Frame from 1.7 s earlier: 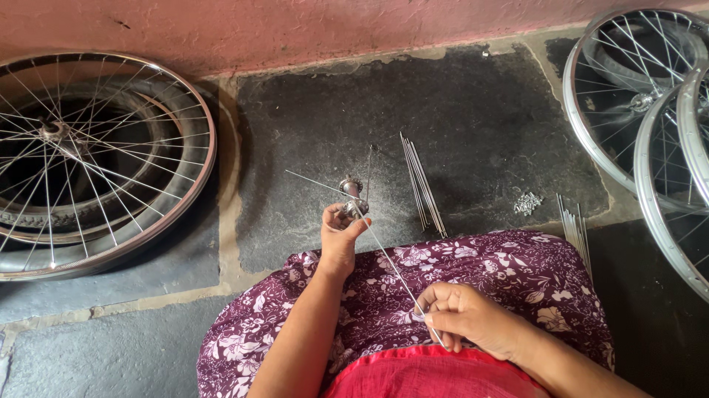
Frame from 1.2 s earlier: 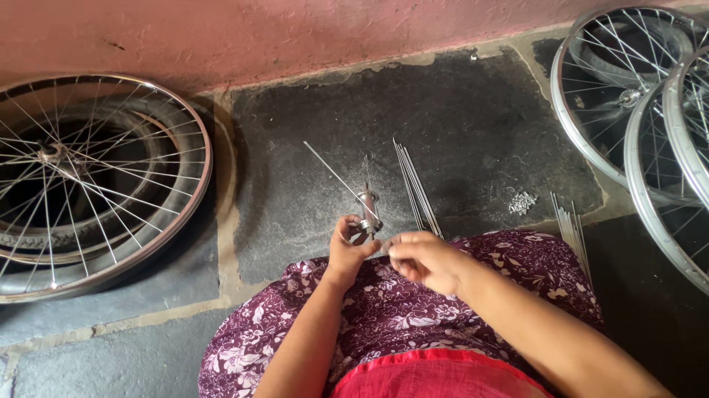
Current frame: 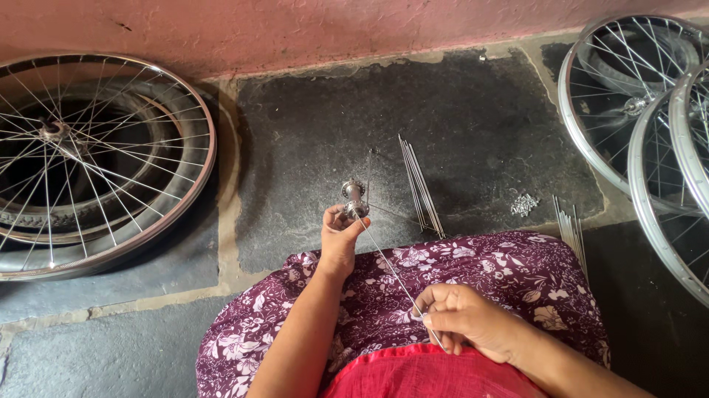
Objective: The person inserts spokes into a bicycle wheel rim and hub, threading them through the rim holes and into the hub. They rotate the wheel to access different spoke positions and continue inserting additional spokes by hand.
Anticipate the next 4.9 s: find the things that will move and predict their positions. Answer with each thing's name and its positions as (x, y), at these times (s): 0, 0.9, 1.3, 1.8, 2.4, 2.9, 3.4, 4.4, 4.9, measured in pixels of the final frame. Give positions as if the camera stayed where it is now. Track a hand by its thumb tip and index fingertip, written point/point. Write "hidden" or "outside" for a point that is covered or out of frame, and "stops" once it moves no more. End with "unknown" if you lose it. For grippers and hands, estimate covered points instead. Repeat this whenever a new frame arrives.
thin metal spoke: (400, 280) (374, 232) (332, 183) (331, 183) (323, 183) (319, 186) (308, 191) (308, 185) (310, 186)
thin metal spoke: hidden hidden hidden hidden (425, 171) (400, 269) (396, 272) (331, 179) (328, 177)
left hand: (365, 222)/(346, 206) (369, 224)/(349, 207) (367, 224)/(348, 208) (360, 220)/(343, 206) (362, 220)/(341, 205) (362, 221)/(344, 203) (362, 221)/(345, 201) (361, 223)/(344, 196) (351, 215)/(339, 200)
right hand: (425, 320)/(417, 314) (400, 269)/(396, 265) (423, 197)/(423, 191) (420, 224)/(426, 226) (418, 192)/(417, 195) (442, 320)/(432, 310) (434, 321)/(423, 313) (418, 205)/(419, 185) (440, 224)/(442, 221)

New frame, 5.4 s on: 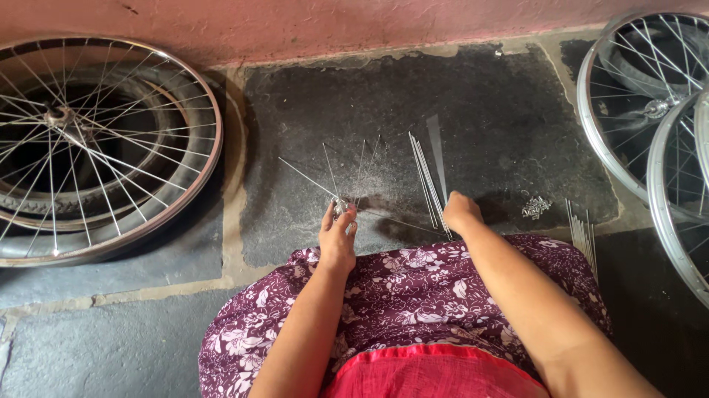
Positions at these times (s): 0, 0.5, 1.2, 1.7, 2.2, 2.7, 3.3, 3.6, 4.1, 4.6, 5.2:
silver bicycle wheel hub: (345, 211) (343, 195) (355, 191) (361, 204) (363, 202) (364, 199) (364, 199) (363, 199) (364, 199) (363, 200) (377, 208)
thin metal spoke: (439, 161) (424, 144) (395, 145) (439, 197) (422, 266) (421, 275) (415, 277) (414, 280) (414, 278) (413, 279) (380, 159)
left hand: (350, 213)/(334, 199) (350, 207)/(337, 199) (354, 210)/(344, 196) (364, 214)/(342, 193) (363, 216)/(338, 192) (365, 216)/(341, 190) (368, 218)/(341, 189) (367, 219)/(341, 189) (369, 221)/(343, 190) (369, 221)/(343, 190) (381, 237)/(360, 193)
right hand: (448, 203)/(449, 200) (425, 203)/(426, 198) (433, 189)/(429, 189) (442, 253)/(444, 255) (444, 319)/(443, 313) (452, 326)/(444, 319) (443, 324)/(435, 319) (439, 326)/(433, 321) (439, 327)/(432, 323) (439, 327)/(432, 323) (425, 211)/(423, 202)

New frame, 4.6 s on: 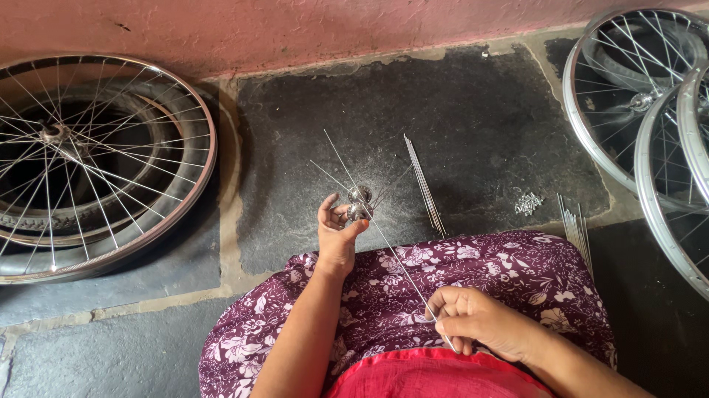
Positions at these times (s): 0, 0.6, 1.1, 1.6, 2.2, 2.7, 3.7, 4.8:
silver bicycle wheel hub: (358, 203) (372, 211) (366, 208) stops
thin metal spoke: (410, 279) (373, 162) hidden hidden hidden hidden hidden hidden
thin metal spoke: hidden hidden hidden (426, 191) (412, 263) (411, 266) hidden hidden
left hand: (364, 224)/(337, 195) (377, 239)/(354, 197) (372, 231)/(345, 195) (372, 229)/(338, 193) (373, 230)/(337, 193) (373, 229)/(335, 193) (376, 233)/(344, 193) (379, 229)/(335, 190)
right hand: (437, 325)/(431, 322) (420, 211)/(417, 203) (439, 225)/(444, 221) (423, 212)/(422, 216) (462, 328)/(457, 323) (461, 331)/(457, 326) (427, 217)/(433, 209) (459, 310)/(458, 308)

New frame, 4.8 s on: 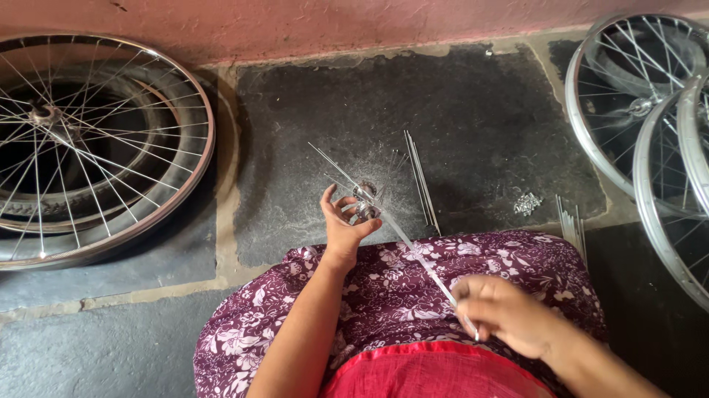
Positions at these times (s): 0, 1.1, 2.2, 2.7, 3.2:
silver bicycle wheel hub: (364, 200) (368, 202) (374, 208) (382, 217) (386, 221)
thin metal spoke: (423, 263) (418, 279) (393, 244) (401, 258) (402, 262)
left hand: (379, 224)/(335, 184) (380, 229)/(338, 184) (384, 233)/(345, 180) (386, 246)/(392, 204) (384, 254)/(401, 216)
right hand: (458, 308)/(457, 306) (451, 322)/(447, 320) (391, 231)/(392, 219) (387, 213)/(381, 224) (383, 219)/(382, 223)

